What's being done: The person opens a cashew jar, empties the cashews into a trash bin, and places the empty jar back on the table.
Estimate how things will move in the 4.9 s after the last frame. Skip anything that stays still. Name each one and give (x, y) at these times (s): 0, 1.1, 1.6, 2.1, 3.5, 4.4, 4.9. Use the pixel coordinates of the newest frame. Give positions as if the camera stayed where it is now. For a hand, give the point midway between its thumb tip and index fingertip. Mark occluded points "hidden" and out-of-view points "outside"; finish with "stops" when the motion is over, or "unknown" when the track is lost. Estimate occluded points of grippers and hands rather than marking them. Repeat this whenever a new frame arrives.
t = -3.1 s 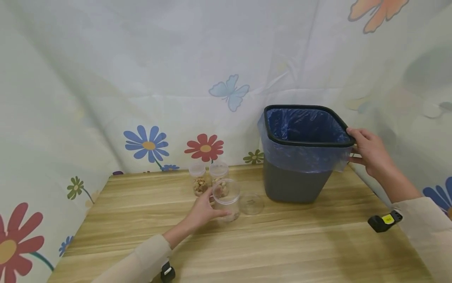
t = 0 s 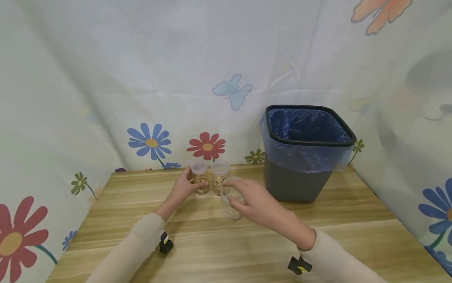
small clear cashew jar: (201, 178) (196, 186) (195, 189) (196, 193) (195, 195) (196, 196) (193, 198)
small translucent lid: (199, 167) (193, 175) (193, 177) (190, 179) (190, 182) stops
left hand: (199, 173) (194, 181) (193, 184) (194, 187) (195, 192) stops
right hand: (220, 190) (194, 180) (191, 175) (187, 182) (188, 185) (186, 187) (181, 189)

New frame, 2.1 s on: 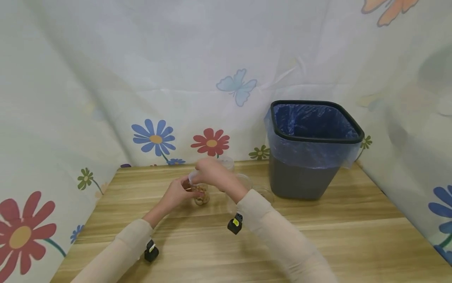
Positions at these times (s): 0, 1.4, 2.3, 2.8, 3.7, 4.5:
small clear cashew jar: (200, 190) (200, 192) (200, 193) (198, 195) (199, 196) (202, 200)
small translucent lid: (194, 176) (194, 179) (192, 180) (191, 180) (192, 183) (196, 187)
left hand: (198, 183) (199, 188) (200, 190) (200, 192) (201, 194) (206, 198)
right hand: (191, 179) (192, 182) (190, 184) (185, 185) (190, 188) (184, 189)

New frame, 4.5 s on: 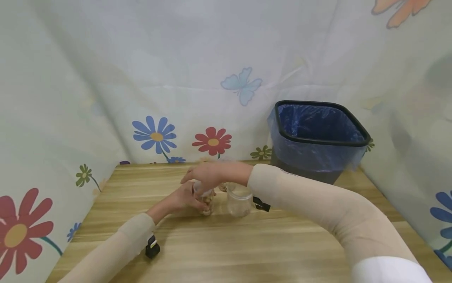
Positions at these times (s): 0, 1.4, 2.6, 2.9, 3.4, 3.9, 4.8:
small clear cashew jar: (204, 200) (200, 198) (199, 200) (199, 199) (198, 199) (196, 199) (194, 201)
left hand: (207, 198) (200, 191) (200, 193) (200, 194) (199, 194) (197, 195) (194, 198)

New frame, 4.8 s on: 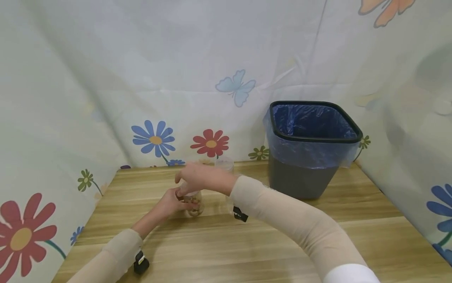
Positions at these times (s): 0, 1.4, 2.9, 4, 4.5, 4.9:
small clear cashew jar: (193, 202) (190, 202) (186, 199) (180, 195) stops
small translucent lid: hidden (185, 186) (199, 188) (203, 208) stops
left hand: (193, 199) (191, 200) (187, 196) (181, 194) stops
right hand: (176, 188) (184, 190) (196, 190) (197, 203) (202, 209) (203, 209)

